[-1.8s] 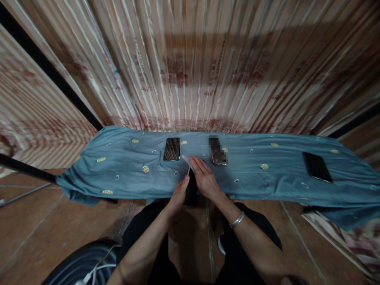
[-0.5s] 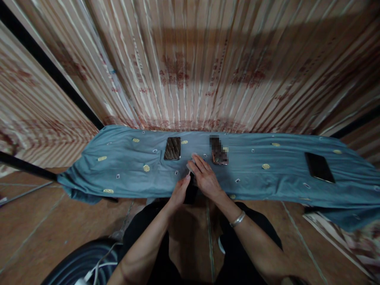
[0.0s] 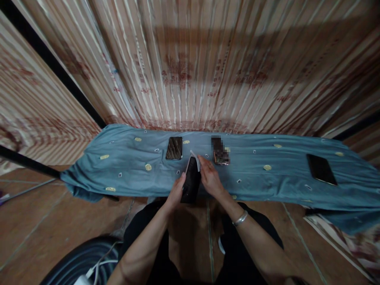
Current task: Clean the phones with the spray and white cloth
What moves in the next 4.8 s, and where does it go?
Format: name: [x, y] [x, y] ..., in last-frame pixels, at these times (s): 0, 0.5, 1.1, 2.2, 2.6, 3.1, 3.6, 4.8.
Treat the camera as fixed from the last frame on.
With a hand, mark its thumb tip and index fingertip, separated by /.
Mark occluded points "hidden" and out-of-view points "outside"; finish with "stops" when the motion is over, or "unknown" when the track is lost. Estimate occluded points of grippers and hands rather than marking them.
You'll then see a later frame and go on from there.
black smartphone: [191, 180] [186, 175] [181, 170] [183, 173] [183, 172] [185, 172] [193, 179] [189, 179]
small white cloth: [197, 161] [194, 163] [188, 180] [186, 185] [183, 185] [181, 182] [188, 168] [191, 167]
right hand: [201, 168]/[196, 155] [197, 172]/[195, 158] [194, 187]/[187, 174] [188, 191]/[183, 177] [183, 194]/[180, 179] [182, 190]/[179, 174] [189, 176]/[189, 160] [192, 176]/[186, 164]

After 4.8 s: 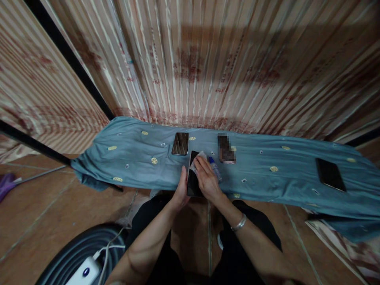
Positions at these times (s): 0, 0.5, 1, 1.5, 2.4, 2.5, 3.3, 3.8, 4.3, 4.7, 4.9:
black smartphone: [195, 174] [196, 178] [194, 175] [196, 177] [189, 169] [190, 169] [194, 174] [193, 175] [192, 170] [186, 167] [185, 168]
small white cloth: [198, 162] [198, 160] [198, 162] [199, 163] [189, 177] [189, 177] [193, 165] [196, 161] [196, 166] [190, 179] [190, 183]
left hand: [185, 166]/[198, 161] [188, 168]/[197, 162] [184, 167]/[198, 164] [188, 169]/[198, 165] [175, 165]/[194, 167] [176, 164]/[194, 167] [184, 169]/[190, 163] [188, 167]/[197, 163] [187, 166]/[196, 165] [180, 163]/[191, 163] [178, 163]/[192, 163]
right hand: [198, 171]/[193, 159] [198, 170]/[193, 156] [199, 169]/[197, 154] [199, 169]/[198, 155] [188, 192]/[182, 177] [189, 192]/[183, 177] [191, 180]/[184, 167] [197, 170]/[196, 154] [197, 172]/[197, 157] [192, 187]/[190, 171] [192, 190]/[189, 175]

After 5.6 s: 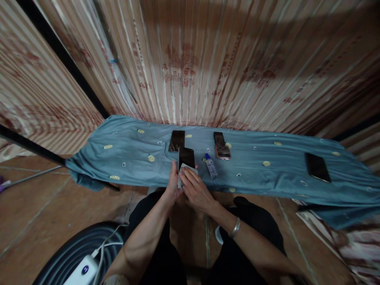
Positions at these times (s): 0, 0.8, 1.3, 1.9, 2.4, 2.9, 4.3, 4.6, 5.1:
black smartphone: [186, 166] [195, 176] [192, 172] [186, 168] [184, 166] [189, 167] [196, 175] [194, 173] [190, 169]
small white cloth: [185, 174] [194, 160] [197, 159] [192, 169] [190, 178] [188, 178] [203, 164] [202, 164] [196, 169]
left hand: [175, 163]/[194, 161] [186, 166]/[195, 161] [183, 164]/[197, 162] [179, 162]/[190, 160] [176, 162]/[188, 159] [175, 162]/[197, 163] [191, 168]/[202, 168] [188, 166]/[198, 164] [184, 164]/[197, 162]
right hand: [184, 186]/[178, 173] [193, 168]/[189, 154] [198, 164]/[197, 151] [193, 176]/[191, 161] [192, 186]/[188, 170] [189, 192]/[179, 177] [205, 166]/[203, 153] [203, 167]/[203, 153] [198, 174]/[197, 159]

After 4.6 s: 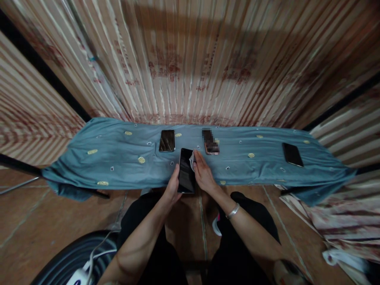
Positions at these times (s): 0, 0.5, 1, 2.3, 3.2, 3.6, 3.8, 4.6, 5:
black smartphone: [186, 170] [182, 167] [178, 164] [184, 164] [186, 165] [190, 172] [189, 173] [188, 172] [184, 168]
small white cloth: [192, 161] [187, 166] [185, 173] [178, 174] [182, 162] [187, 159] [188, 160] [187, 161] [181, 167]
left hand: [179, 164]/[189, 161] [175, 163]/[188, 160] [171, 161]/[182, 158] [170, 162]/[187, 158] [178, 164]/[183, 159] [184, 167]/[188, 161] [181, 164]/[191, 159] [178, 165]/[192, 160] [170, 163]/[184, 158]
right hand: [194, 164]/[193, 150] [190, 171]/[188, 157] [188, 179]/[184, 164] [180, 184]/[173, 171] [182, 174]/[178, 159] [188, 165]/[186, 151] [189, 164]/[188, 151] [189, 167]/[187, 153] [180, 177]/[177, 162]

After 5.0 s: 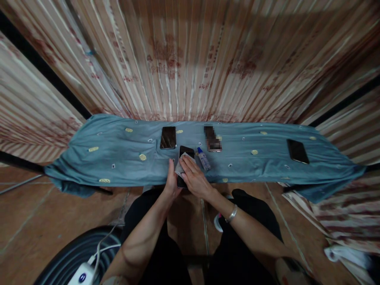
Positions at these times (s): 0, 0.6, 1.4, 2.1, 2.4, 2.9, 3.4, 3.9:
black smartphone: [185, 165] [177, 161] [187, 169] [188, 174] [189, 174] [187, 169] [181, 164] [182, 164]
small white cloth: [182, 165] [180, 171] [188, 158] [184, 158] [187, 155] [192, 156] [187, 164] [187, 165]
left hand: [172, 160]/[186, 156] [162, 157]/[181, 152] [177, 161]/[190, 158] [181, 165]/[187, 159] [182, 165]/[191, 161] [177, 163]/[189, 159] [173, 159]/[184, 156] [173, 158]/[185, 157]
right hand: [182, 175]/[178, 160] [180, 182]/[173, 168] [190, 163]/[187, 150] [183, 166]/[180, 154] [189, 160]/[187, 148] [192, 158]/[194, 148] [188, 165]/[188, 155] [189, 168]/[188, 156]

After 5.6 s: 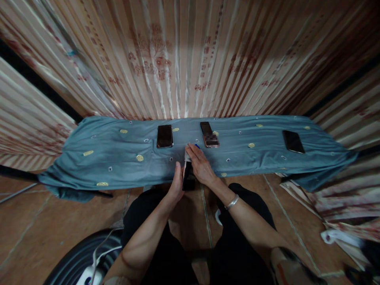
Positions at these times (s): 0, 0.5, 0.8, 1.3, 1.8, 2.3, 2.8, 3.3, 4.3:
black smartphone: [189, 170] [183, 162] [179, 161] [179, 161] [175, 160] [184, 163] [192, 169] [190, 168] [178, 162]
small white cloth: [187, 155] [180, 166] [176, 172] [176, 173] [183, 169] [182, 169] [189, 157] [194, 156] [186, 165]
left hand: [180, 160]/[193, 156] [169, 160]/[185, 158] [164, 159]/[185, 157] [165, 159]/[186, 156] [158, 156]/[179, 154] [171, 160]/[187, 156] [184, 162]/[195, 157] [178, 161]/[196, 160] [164, 156]/[181, 155]
right hand: [193, 160]/[184, 147] [186, 176]/[173, 166] [182, 182]/[169, 174] [179, 181]/[173, 167] [186, 178]/[179, 165] [184, 178]/[177, 166] [191, 163]/[186, 151] [195, 160]/[192, 148] [187, 173]/[181, 161]

